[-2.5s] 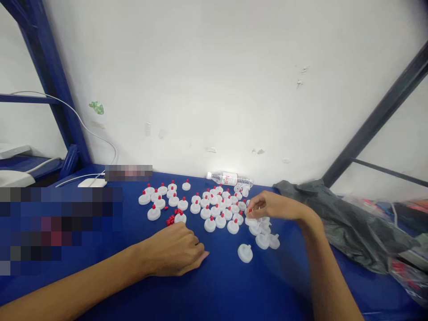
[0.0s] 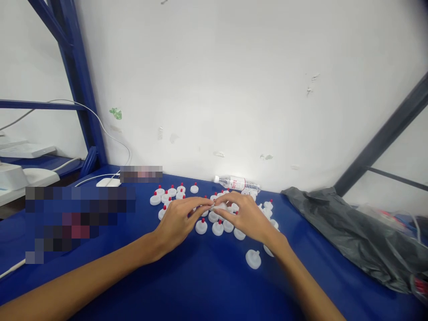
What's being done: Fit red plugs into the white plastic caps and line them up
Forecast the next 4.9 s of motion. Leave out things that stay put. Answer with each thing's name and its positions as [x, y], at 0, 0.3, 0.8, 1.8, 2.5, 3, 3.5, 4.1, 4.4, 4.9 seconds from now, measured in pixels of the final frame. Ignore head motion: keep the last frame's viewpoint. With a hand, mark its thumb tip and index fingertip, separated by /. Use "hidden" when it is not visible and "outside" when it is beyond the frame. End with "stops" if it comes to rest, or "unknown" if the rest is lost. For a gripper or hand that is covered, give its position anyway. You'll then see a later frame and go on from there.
white plastic cap: [219, 206] [218, 209] [211, 214] [262, 201] hidden hidden hidden hidden hidden hidden
white plastic cap: hidden hidden hidden hidden hidden [255, 194] [252, 193] [253, 194] [246, 188] [214, 202]
left hand: [208, 208]/[214, 206] [211, 211]/[217, 212] [214, 219]/[222, 212] [204, 224]/[212, 217] [191, 230]/[189, 231] [182, 234]/[186, 234] [186, 228]/[190, 225] [181, 224]/[186, 226] [193, 218]/[192, 220] [201, 210]/[204, 210]
right hand: [215, 212]/[213, 209] [214, 212]/[210, 208] [211, 216]/[205, 216] [264, 198]/[263, 199] [251, 199]/[251, 196] [252, 193]/[253, 191] [251, 192]/[252, 190] [250, 191]/[251, 189] [244, 187]/[243, 183] [216, 207]/[212, 200]

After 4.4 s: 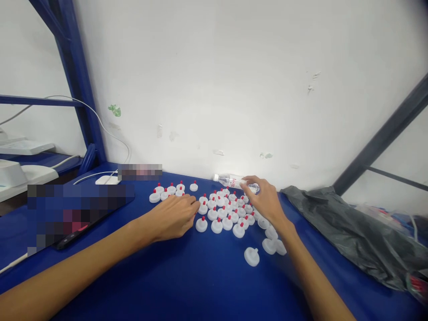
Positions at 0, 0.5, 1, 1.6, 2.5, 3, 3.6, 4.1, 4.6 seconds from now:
white plastic cap: [246, 186] [214, 200] [211, 204] [204, 212] [254, 187] [256, 197] hidden hidden hidden
white plastic cap: hidden hidden hidden hidden hidden hidden hidden [254, 197] [242, 186]
left hand: [192, 216]/[192, 217] [200, 207]/[204, 207] [202, 204]/[208, 207] [206, 203]/[211, 213] [194, 206]/[192, 211] [190, 212]/[188, 214] [188, 211]/[188, 215] [187, 211]/[188, 212] [197, 207]/[194, 209]
right hand: [243, 185]/[243, 181] [216, 204]/[212, 198] [214, 204]/[210, 198] [207, 218]/[203, 204] [252, 183]/[250, 183] [255, 197]/[253, 199] [256, 193]/[252, 189] [253, 195]/[254, 195] [241, 188]/[244, 190]

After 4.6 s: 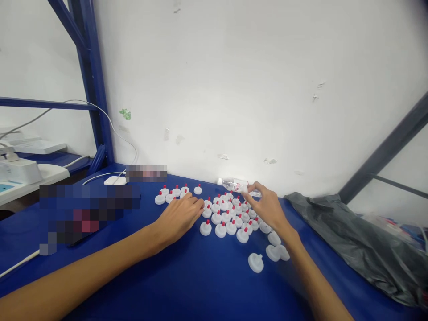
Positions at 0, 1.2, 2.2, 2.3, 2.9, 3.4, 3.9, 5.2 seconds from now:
white plastic cap: [246, 191] [213, 210] [215, 207] [216, 206] [215, 210] [223, 204] [262, 195] hidden
small red plug: hidden [206, 209] [215, 218] [216, 216] [216, 218] [222, 210] hidden hidden
left hand: [201, 210]/[199, 212] [203, 213]/[214, 199] [216, 220]/[216, 196] [216, 223]/[217, 197] [217, 219]/[217, 198] [213, 205]/[215, 199] [200, 226]/[204, 223] [200, 222]/[200, 224]
right hand: [245, 192]/[248, 195] [213, 218]/[213, 205] [207, 227]/[207, 201] [207, 227]/[207, 206] [209, 225]/[206, 207] [220, 208]/[215, 199] [258, 190]/[258, 190] [249, 194]/[248, 189]

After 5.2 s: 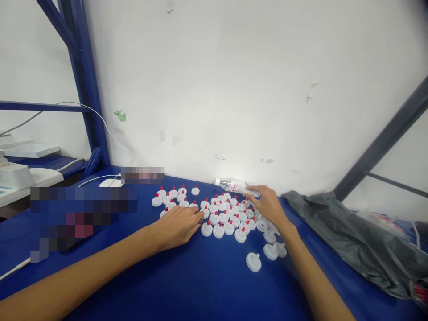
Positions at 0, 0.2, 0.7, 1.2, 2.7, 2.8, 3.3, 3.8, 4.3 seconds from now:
white plastic cap: [249, 194] [245, 191] [224, 200] [214, 207] [234, 192] [247, 186] [289, 186] [289, 200] hidden
left hand: [198, 223]/[198, 225] [196, 224]/[194, 226] [207, 217]/[203, 215] [210, 217]/[202, 218] [202, 211]/[208, 208] [201, 210]/[207, 206] [196, 202]/[200, 203] [195, 214]/[190, 214] [191, 214]/[191, 215]
right hand: [246, 193]/[246, 189] [243, 192]/[243, 192] [221, 205]/[228, 207] [212, 208]/[219, 213] [229, 194]/[230, 186] [241, 187]/[243, 182] [284, 183]/[284, 185] [290, 196]/[286, 197] [283, 198]/[281, 198]

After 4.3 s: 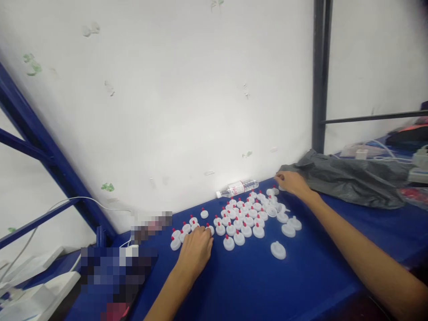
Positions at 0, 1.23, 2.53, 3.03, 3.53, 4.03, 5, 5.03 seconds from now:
white plastic cap: hidden [254, 181] [219, 219] [224, 220] [225, 219] [239, 190] [272, 190] [272, 190]
small red plug: hidden hidden hidden [218, 223] [219, 221] [233, 191] hidden hidden
left hand: [210, 238]/[210, 239] [210, 229]/[220, 225] unknown
right hand: [277, 178]/[276, 178] [251, 183]/[251, 179] [228, 235]/[214, 216] [226, 226]/[220, 218] [226, 224]/[221, 216] [240, 193]/[235, 190] [272, 195]/[271, 193] [272, 195]/[272, 193]

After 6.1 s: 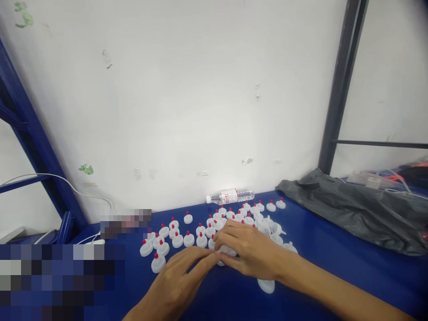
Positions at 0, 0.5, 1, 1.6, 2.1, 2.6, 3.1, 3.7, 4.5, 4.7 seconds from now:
white plastic cap: [225, 249] [218, 252] [214, 264] [266, 199] [267, 204] hidden hidden hidden hidden hidden
small red plug: [217, 253] [217, 265] [248, 218] [266, 191] hidden hidden hidden hidden hidden hidden
white plastic cap: hidden hidden hidden hidden [259, 207] [256, 207] [239, 212] [221, 250] [217, 250] [215, 257]
small red plug: hidden hidden hidden hidden hidden [192, 255] [194, 252] [213, 253] [217, 262] hidden
left hand: [206, 264]/[221, 256] [222, 273]/[210, 225] [229, 286]/[230, 264] [181, 242]/[182, 250] [182, 247]/[181, 258] [184, 249]/[188, 256] [192, 249]/[195, 252] [206, 257]/[216, 256] [213, 261]/[210, 233] [217, 275]/[214, 232]
right hand: [218, 255]/[215, 255] [219, 261]/[213, 266] [219, 272]/[214, 279] [265, 195]/[267, 196] [265, 205]/[266, 206] [256, 200]/[256, 202] [236, 215]/[232, 213] [219, 254]/[214, 252] [221, 261]/[215, 259] [219, 269]/[214, 270]

